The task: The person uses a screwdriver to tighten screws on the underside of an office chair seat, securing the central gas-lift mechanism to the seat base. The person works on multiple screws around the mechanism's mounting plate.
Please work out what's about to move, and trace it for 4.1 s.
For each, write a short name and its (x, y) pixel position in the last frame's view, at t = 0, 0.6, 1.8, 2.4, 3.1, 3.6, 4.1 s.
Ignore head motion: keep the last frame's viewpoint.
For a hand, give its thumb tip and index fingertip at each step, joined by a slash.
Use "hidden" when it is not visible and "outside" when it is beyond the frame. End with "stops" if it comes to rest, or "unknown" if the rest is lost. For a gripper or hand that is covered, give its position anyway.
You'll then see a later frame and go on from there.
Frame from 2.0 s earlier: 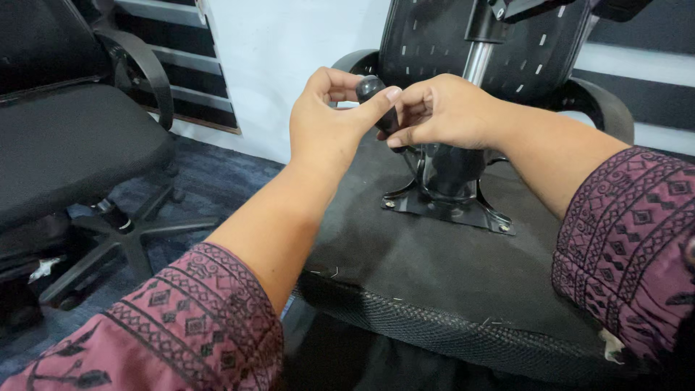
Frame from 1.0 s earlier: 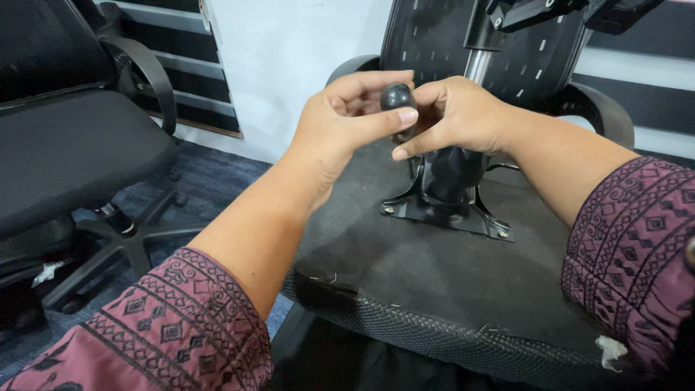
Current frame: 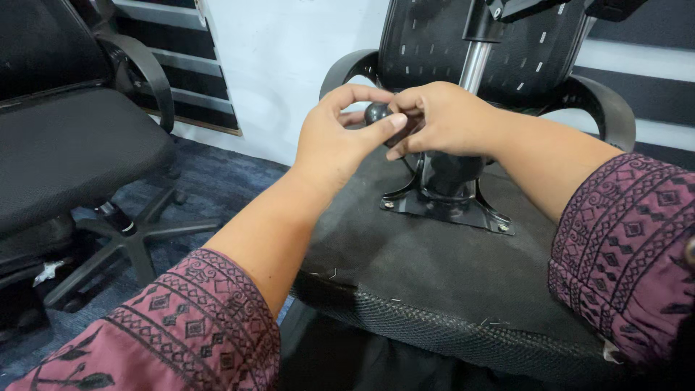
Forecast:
black-handled screwdriver: (391, 134) (391, 126) (390, 121) (366, 81) (411, 98) (412, 98) (419, 87)
left hand: (398, 122)/(387, 101) (391, 113)/(389, 87) (386, 94)/(384, 93) (347, 55)/(340, 34) (398, 97)/(395, 57) (407, 97)/(400, 57) (419, 79)/(415, 37)
right hand: (399, 150)/(390, 132) (391, 151)/(394, 131) (387, 151)/(396, 127) (439, 76)/(421, 51) (407, 125)/(401, 109) (404, 121)/(396, 102) (412, 103)/(400, 76)

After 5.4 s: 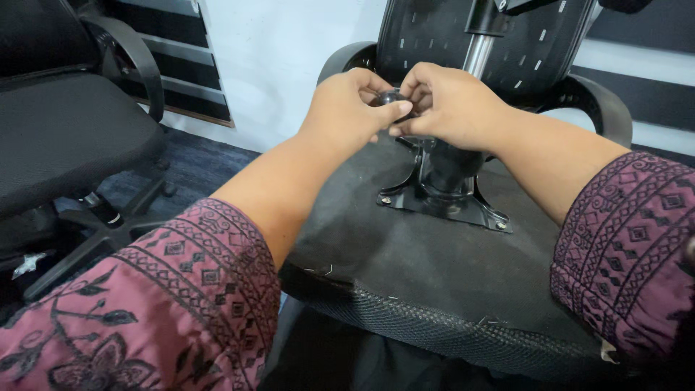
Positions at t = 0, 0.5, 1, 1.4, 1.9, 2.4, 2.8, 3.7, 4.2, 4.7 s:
black-handled screwdriver: (402, 115) (401, 108) (401, 97) (406, 88) (404, 107) (406, 109) (412, 102) (416, 102) (410, 103) (415, 94)
left hand: (400, 112)/(387, 102) (395, 119)/(403, 90) (397, 82)/(390, 55) (407, 51)/(389, 15) (410, 55)/(396, 24) (415, 76)/(405, 38) (407, 74)/(397, 40) (429, 79)/(422, 60) (426, 90)/(404, 56) (431, 74)/(417, 40)
right hand: (399, 134)/(407, 102) (395, 128)/(405, 97) (396, 121)/(391, 86) (404, 90)/(398, 74) (401, 101)/(406, 96) (399, 116)/(403, 96) (406, 112)/(399, 91) (407, 114)/(401, 98) (405, 114)/(407, 104) (410, 105)/(404, 91)

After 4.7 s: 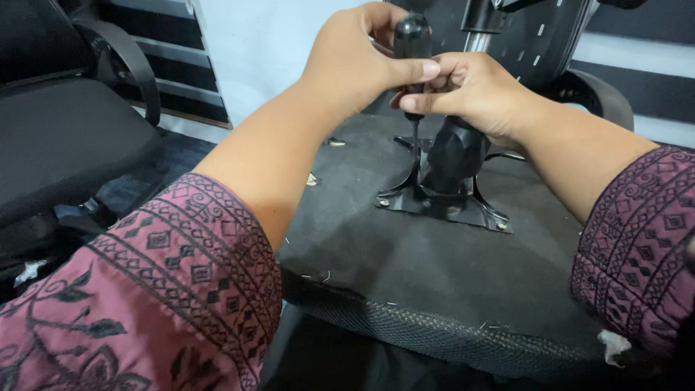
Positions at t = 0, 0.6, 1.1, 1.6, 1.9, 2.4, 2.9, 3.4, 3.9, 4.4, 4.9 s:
black-handled screwdriver: (414, 92) (401, 110) (407, 104) (403, 102) (403, 100) (403, 101) (405, 102) (407, 103) (393, 123) (383, 138) (389, 131)
left hand: (430, 72)/(415, 38) (412, 92)/(395, 61) (413, 68)/(414, 40) (404, 58)/(399, 47) (394, 53)/(412, 28) (404, 56)/(417, 16) (409, 68)/(411, 33) (421, 72)/(412, 44) (410, 100)/(379, 87) (377, 150)/(387, 107) (392, 129)/(380, 101)
right hand: (409, 103)/(403, 89) (401, 124)/(399, 112) (401, 111)/(392, 90) (401, 105)/(389, 93) (402, 108)/(395, 98) (403, 106)/(396, 95) (402, 111)/(400, 89) (401, 120)/(398, 93) (402, 142)/(397, 121) (397, 162)/(394, 146) (396, 148)/(389, 121)

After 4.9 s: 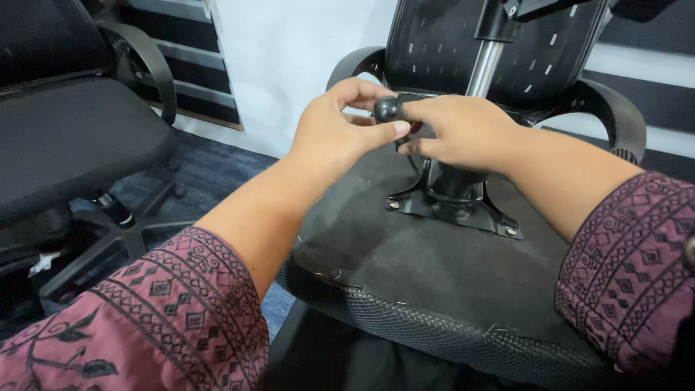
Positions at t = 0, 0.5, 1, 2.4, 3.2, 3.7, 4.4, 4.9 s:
black-handled screwdriver: (399, 133) (415, 121) (406, 159) (409, 128) (416, 127) (414, 127) (407, 123) (407, 113)
left hand: (402, 131)/(390, 102) (410, 90)/(409, 54) (419, 132)/(426, 114) (404, 94)/(403, 60) (404, 91)/(417, 59) (413, 98)/(411, 52) (401, 98)/(389, 76) (397, 84)/(384, 60)
right hand: (405, 149)/(398, 122) (407, 142)/(424, 125) (417, 169)/(420, 129) (399, 205)/(400, 139) (399, 203)/(400, 135) (399, 205)/(400, 135) (417, 136)/(433, 67) (408, 111)/(403, 74)

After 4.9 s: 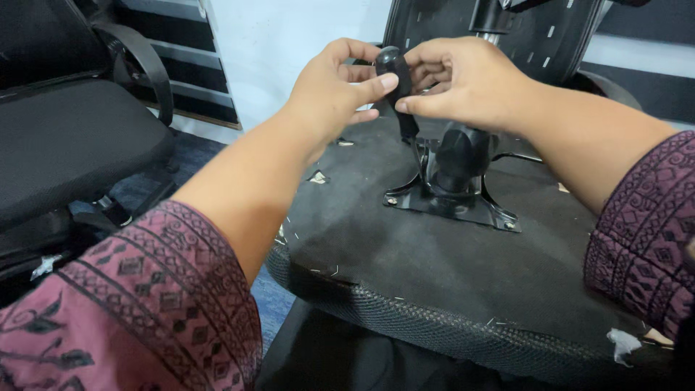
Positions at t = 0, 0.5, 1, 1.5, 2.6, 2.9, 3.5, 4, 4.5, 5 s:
black-handled screwdriver: (404, 112) (403, 105) (405, 105) (391, 85) (382, 116) (375, 119) (376, 134) (381, 134) (387, 131) (386, 127)
left hand: (393, 83)/(381, 59) (397, 57)/(380, 52) (402, 57)/(386, 49) (416, 34)/(390, 14) (390, 82)/(360, 45) (370, 86)/(343, 43) (360, 92)/(351, 68) (372, 102)/(372, 92) (386, 111)/(373, 109) (379, 97)/(379, 64)
right hand: (405, 110)/(399, 73) (396, 96)/(390, 76) (400, 105)/(396, 78) (397, 97)/(393, 97) (385, 137)/(394, 131) (386, 147)/(398, 138) (387, 161)/(399, 143) (387, 159)/(398, 142) (391, 162)/(387, 142) (384, 148)/(375, 134)

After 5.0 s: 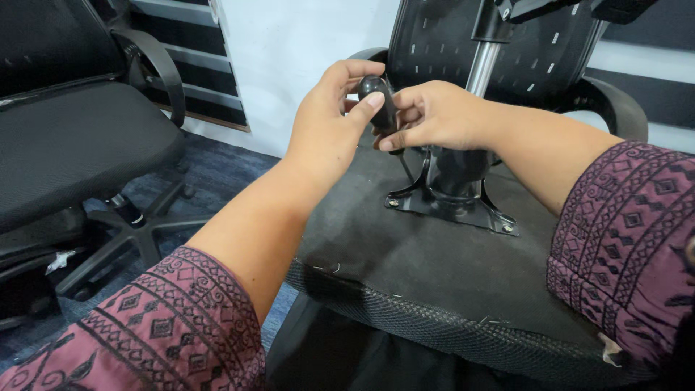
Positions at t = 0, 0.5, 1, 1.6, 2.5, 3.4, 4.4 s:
black-handled screwdriver: (388, 127) (379, 152) (349, 171) (369, 164) (347, 151) (352, 148) (364, 134)
left hand: (381, 98)/(382, 67) (384, 135)/(370, 114) (354, 141)/(329, 139) (379, 138)/(361, 93) (358, 126)/(334, 77) (354, 123)/(324, 76) (358, 104)/(346, 57)
right hand: (386, 148)/(378, 134) (376, 167)/(380, 145) (365, 197)/(359, 162) (377, 189)/(379, 183) (375, 213)/(378, 195) (395, 213)/(395, 199) (392, 209)/(394, 201)

